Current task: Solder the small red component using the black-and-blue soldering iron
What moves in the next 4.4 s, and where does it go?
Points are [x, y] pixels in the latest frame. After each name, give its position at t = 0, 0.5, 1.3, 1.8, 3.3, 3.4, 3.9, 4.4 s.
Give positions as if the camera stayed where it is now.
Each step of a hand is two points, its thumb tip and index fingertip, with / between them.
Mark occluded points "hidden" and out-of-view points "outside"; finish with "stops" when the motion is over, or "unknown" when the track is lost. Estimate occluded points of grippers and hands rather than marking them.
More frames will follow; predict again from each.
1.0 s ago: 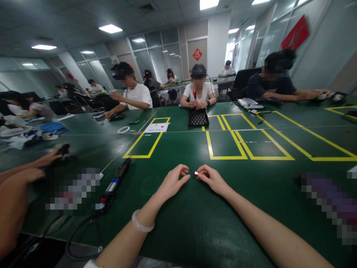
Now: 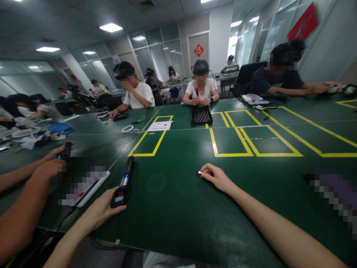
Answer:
black-and-blue soldering iron: [125, 180] [173, 167] [198, 159] [197, 158] hidden [124, 179] stops
small red component: [200, 173] [200, 173] [200, 173] hidden hidden [125, 197] [129, 197] [193, 169]
left hand: [126, 204]/[122, 187] [174, 192]/[171, 175] [199, 186]/[198, 165] [201, 175]/[196, 163] unknown

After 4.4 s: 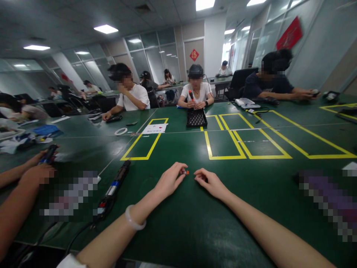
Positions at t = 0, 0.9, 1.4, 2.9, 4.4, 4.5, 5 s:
black-and-blue soldering iron: [113, 187] [113, 187] [113, 187] hidden [192, 163] stops
small red component: [186, 173] [195, 175] [194, 174] [192, 178] [197, 175] stops
left hand: [184, 176]/[188, 170] [192, 171]/[194, 170] [194, 176]/[194, 175] unknown

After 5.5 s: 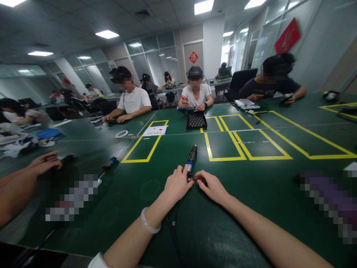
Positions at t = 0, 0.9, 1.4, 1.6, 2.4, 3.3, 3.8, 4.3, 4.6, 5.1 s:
black-and-blue soldering iron: [190, 164] [114, 185] [114, 184] [113, 185] [113, 185] [113, 185] [111, 188] [123, 186] [152, 179] [188, 166]
small red component: hidden hidden [111, 198] [124, 189] [195, 178] [195, 179] [194, 181] [194, 180] stops
left hand: [193, 181]/[189, 167] [112, 202]/[109, 188] [114, 201]/[113, 200] [126, 192]/[127, 190] [197, 173]/[196, 175] [143, 185]/[143, 171] [106, 213]/[108, 193] [126, 208]/[126, 192] [152, 203]/[151, 186] [191, 191]/[187, 177]

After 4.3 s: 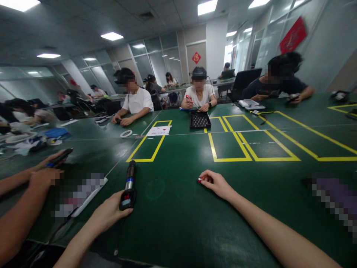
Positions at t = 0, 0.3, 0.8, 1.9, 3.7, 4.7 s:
black-and-blue soldering iron: [129, 185] [158, 179] [193, 166] [195, 163] [111, 186] [112, 188]
small red component: [199, 180] [199, 181] [199, 178] [196, 180] [106, 207] [200, 176]
left hand: [132, 206]/[131, 191] [157, 203]/[156, 185] [196, 191]/[191, 177] [198, 182]/[191, 167] [108, 208]/[110, 197] [201, 176]/[201, 174]
right hand: [202, 183]/[200, 180] [202, 183]/[200, 179] [203, 180]/[202, 177] [204, 182]/[198, 179] [205, 179]/[202, 179] [204, 178]/[202, 172]

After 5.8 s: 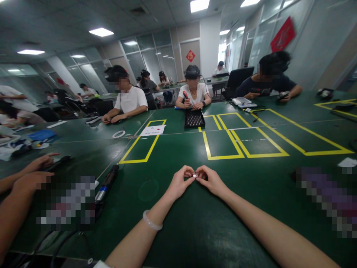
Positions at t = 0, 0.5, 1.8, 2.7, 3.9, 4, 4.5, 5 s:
black-and-blue soldering iron: [103, 192] [103, 192] hidden [188, 164] [175, 170] [163, 175] [111, 193] [107, 194]
small red component: [195, 176] [195, 177] [194, 178] [196, 175] [174, 187] [160, 194] [106, 213] [103, 212]
left hand: [195, 178]/[195, 174] [187, 178]/[186, 168] unknown
right hand: [197, 178]/[196, 175] [197, 179]/[195, 176] [197, 180]/[194, 178] [199, 177]/[197, 176] [196, 182]/[190, 176] [197, 182]/[191, 177] [196, 182]/[192, 182] [195, 183]/[192, 183]

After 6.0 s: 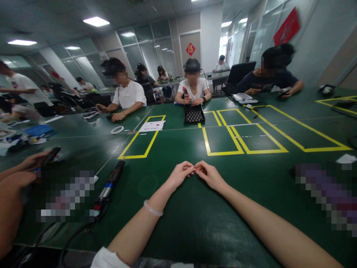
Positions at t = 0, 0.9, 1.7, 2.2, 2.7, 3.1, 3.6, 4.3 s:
black-and-blue soldering iron: [107, 188] [107, 188] [106, 190] [137, 178] [186, 161] [188, 160] [187, 158] [158, 171]
small red component: [195, 169] [194, 170] [194, 172] [194, 173] [196, 170] [193, 171] [191, 171] [155, 188]
left hand: [196, 169]/[194, 169] [194, 171]/[195, 166] [94, 222]/[99, 199] [138, 202]/[135, 190] [190, 183]/[184, 171] [192, 182]/[186, 169] [195, 173]/[187, 163] [156, 188]/[153, 174]

